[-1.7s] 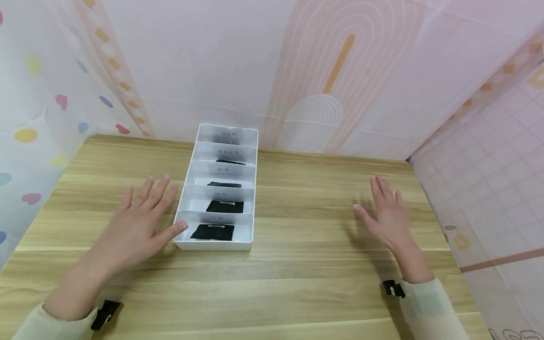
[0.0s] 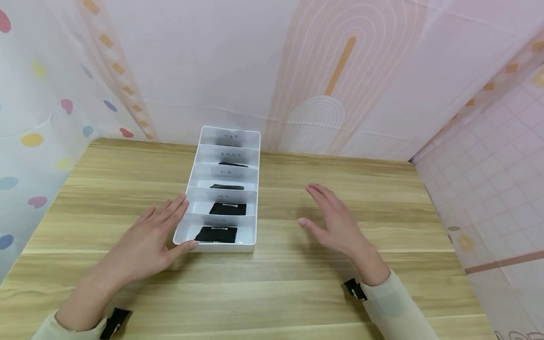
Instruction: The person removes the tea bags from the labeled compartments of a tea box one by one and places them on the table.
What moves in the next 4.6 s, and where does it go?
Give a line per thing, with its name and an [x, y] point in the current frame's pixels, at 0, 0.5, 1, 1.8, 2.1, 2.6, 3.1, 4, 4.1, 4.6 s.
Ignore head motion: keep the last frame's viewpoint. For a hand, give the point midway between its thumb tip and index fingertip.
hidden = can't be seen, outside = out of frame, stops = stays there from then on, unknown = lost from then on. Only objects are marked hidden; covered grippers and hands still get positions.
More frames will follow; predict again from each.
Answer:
white and black tea bag packet: [217, 234] [217, 234] [217, 234] [217, 234] [215, 235] [215, 235] [216, 239] [224, 224] [226, 221] [238, 205]
right hand: [289, 202] [265, 208] [238, 220] [209, 240] [209, 242] [209, 245] [211, 244] [225, 219] [226, 215] [241, 199]

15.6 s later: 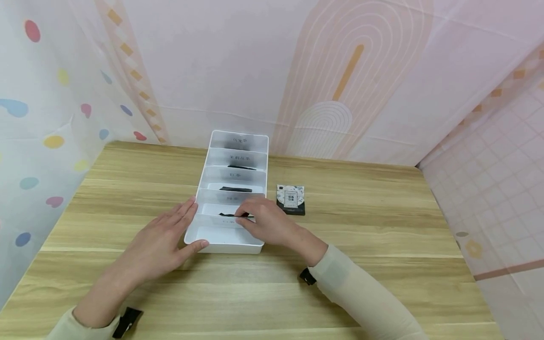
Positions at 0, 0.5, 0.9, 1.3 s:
green and black tea bag packet: [235, 215] [236, 211] [238, 209] [244, 207]
right hand: [224, 219] [227, 213] [232, 209] [241, 206]

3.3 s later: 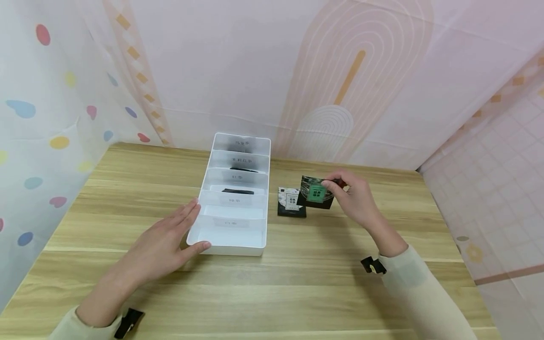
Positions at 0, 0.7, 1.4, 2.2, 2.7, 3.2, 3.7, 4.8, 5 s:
green and black tea bag packet: [316, 193] [327, 196] [330, 199] [328, 202] [326, 204] stops
right hand: [310, 183] [319, 186] [321, 187] [318, 190] [315, 192] [317, 191] [322, 185] [300, 179] [294, 179]

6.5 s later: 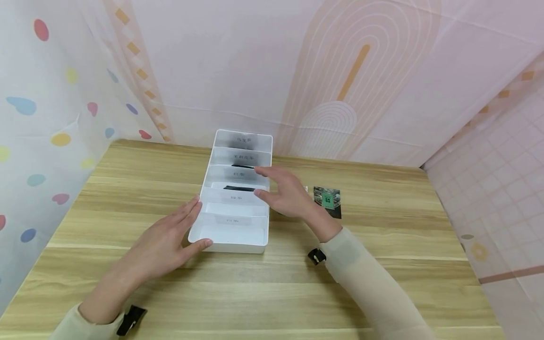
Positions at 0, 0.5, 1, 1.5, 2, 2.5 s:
right hand: [243, 180] [230, 189] [231, 195] [232, 195] [232, 192] [238, 182]

